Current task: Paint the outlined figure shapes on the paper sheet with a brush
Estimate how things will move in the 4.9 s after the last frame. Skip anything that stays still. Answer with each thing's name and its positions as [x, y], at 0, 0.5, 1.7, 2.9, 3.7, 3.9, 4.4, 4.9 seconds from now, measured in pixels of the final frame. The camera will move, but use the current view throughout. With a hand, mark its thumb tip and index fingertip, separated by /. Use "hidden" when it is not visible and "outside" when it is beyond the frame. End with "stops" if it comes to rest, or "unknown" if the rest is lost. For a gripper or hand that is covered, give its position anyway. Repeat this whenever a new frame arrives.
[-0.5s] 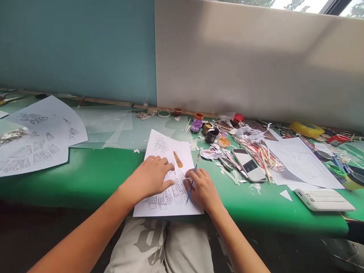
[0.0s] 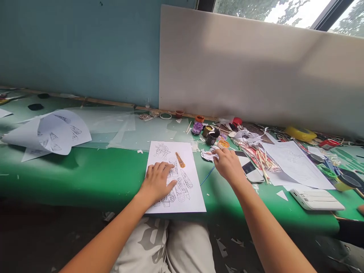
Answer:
crumpled paint-stained white paper wad: [208, 155] [205, 152] [185, 161] [180, 157] [176, 151] [178, 150] [180, 158] [182, 157]
right hand: [215, 158]/[212, 154] [208, 153]/[204, 151] [185, 163]/[184, 161] [183, 162]/[184, 159] [176, 155]/[181, 152] [177, 155]/[183, 152] [179, 161]/[183, 158] [180, 158]/[189, 157]

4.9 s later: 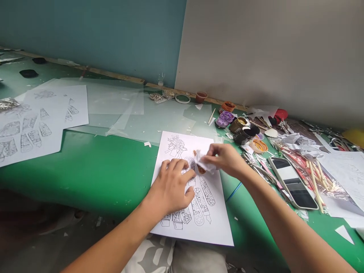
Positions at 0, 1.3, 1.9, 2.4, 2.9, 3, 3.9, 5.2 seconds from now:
thin blue paintbrush: [234, 191] [234, 191] [234, 191] [235, 189] [318, 142] [335, 135] [233, 154] [258, 162]
crumpled paint-stained white paper wad: [205, 161] [200, 157] [231, 142] stops
left hand: [190, 185]/[194, 178] [188, 179]/[192, 182] [190, 176]/[193, 180] [189, 176]/[192, 180] [190, 176]/[193, 180] [190, 176]/[193, 180] [191, 174]/[196, 176] [215, 145]/[214, 146]
right hand: [199, 159]/[213, 159] [206, 155]/[198, 159] [250, 176]/[246, 176] [243, 184]/[249, 193] [285, 145]/[288, 148] [296, 140]/[306, 144] [233, 152]/[241, 154] [247, 154]/[246, 158]

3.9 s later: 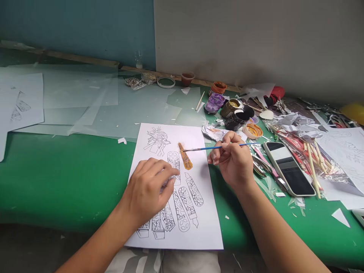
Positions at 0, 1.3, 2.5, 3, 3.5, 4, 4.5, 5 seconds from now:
thin blue paintbrush: [219, 147] [253, 154] [257, 137] [256, 144] [262, 142] [296, 140] outside outside
crumpled paint-stained white paper wad: [215, 133] [215, 133] [230, 107] [227, 109] [225, 108] [223, 110] [268, 128] hidden
left hand: [171, 175]/[177, 177] [199, 137]/[198, 139] [214, 115]/[218, 107] [229, 113]/[208, 108] [223, 110]/[206, 102] [226, 117]/[213, 108] [248, 141]/[259, 133] [291, 103]/[291, 101]
right hand: [219, 144]/[229, 146] [236, 144]/[236, 149] [249, 135]/[247, 140] [241, 141]/[243, 143] [253, 142]/[254, 145] [290, 140]/[285, 148] [363, 157]/[360, 163] outside

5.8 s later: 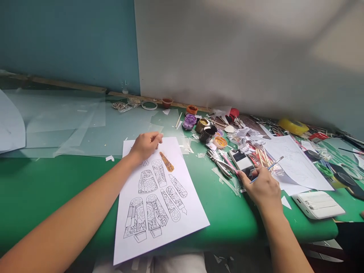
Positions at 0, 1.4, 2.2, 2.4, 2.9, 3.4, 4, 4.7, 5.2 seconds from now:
white paper sheet with outlined figure shapes, one painted orange: [157, 193] [147, 200] stops
thin blue paintbrush: [266, 170] [204, 156] [197, 163] [193, 164] [196, 164] [196, 164] [195, 164] [192, 158] [191, 160]
left hand: [162, 135]/[160, 146] [165, 144]/[158, 152] [158, 182]/[169, 151] [157, 182]/[170, 149] [157, 182]/[169, 148] [157, 181]/[168, 147] [159, 186]/[166, 149] stops
right hand: [240, 171]/[254, 175] [208, 144]/[198, 152] [184, 151]/[187, 168] [179, 154]/[183, 170] [182, 153]/[185, 171] [182, 154]/[185, 171] [180, 153]/[184, 170] [182, 147]/[185, 162] [180, 149]/[185, 165]

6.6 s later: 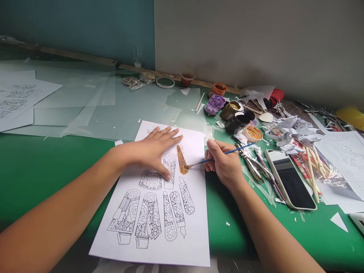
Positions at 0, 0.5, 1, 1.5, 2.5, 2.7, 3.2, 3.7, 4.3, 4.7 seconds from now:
white paper sheet with outlined figure shapes, one painted orange: [162, 190] [161, 191] [161, 191] [161, 191] [161, 188] [161, 190] [161, 189] [168, 195] [167, 183] [166, 182]
thin blue paintbrush: [220, 155] [219, 155] [217, 154] [218, 152] [216, 152] [216, 153] [218, 156] [242, 161] [217, 170] [219, 169]
right hand: [207, 137]/[210, 160] [201, 142]/[209, 162] [202, 139]/[208, 159] [204, 136]/[207, 155] [199, 136]/[206, 155] [200, 138]/[206, 157] [202, 140]/[207, 161] [222, 144]/[219, 149] [200, 162]/[200, 171] [203, 161]/[203, 170]

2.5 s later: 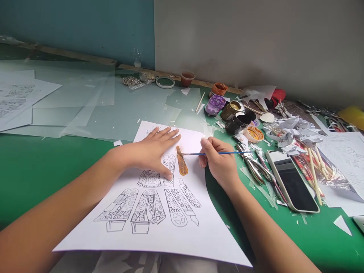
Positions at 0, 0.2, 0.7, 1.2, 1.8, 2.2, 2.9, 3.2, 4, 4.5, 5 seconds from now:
white paper sheet with outlined figure shapes, one painted orange: [160, 190] [160, 191] [160, 190] [167, 196] [166, 185] [165, 183] [165, 183] [165, 184] stops
thin blue paintbrush: [216, 153] [216, 154] [218, 157] [243, 162] [217, 171] [219, 171] [220, 174] [223, 179] [215, 178] [213, 179] [214, 182]
left hand: [174, 178]/[182, 136] [174, 177]/[181, 135] [174, 180]/[182, 136] [170, 189]/[169, 150] [172, 195]/[169, 150] [175, 193]/[171, 149] [176, 193]/[171, 149] unknown
right hand: [199, 136]/[206, 156] [199, 138]/[206, 158] [202, 141]/[207, 162] [222, 145]/[219, 150] [200, 163]/[200, 172] [203, 162]/[203, 172] [206, 165]/[201, 173] [213, 172]/[211, 183] [196, 165]/[198, 182] [193, 166]/[198, 184] [194, 170]/[200, 189]

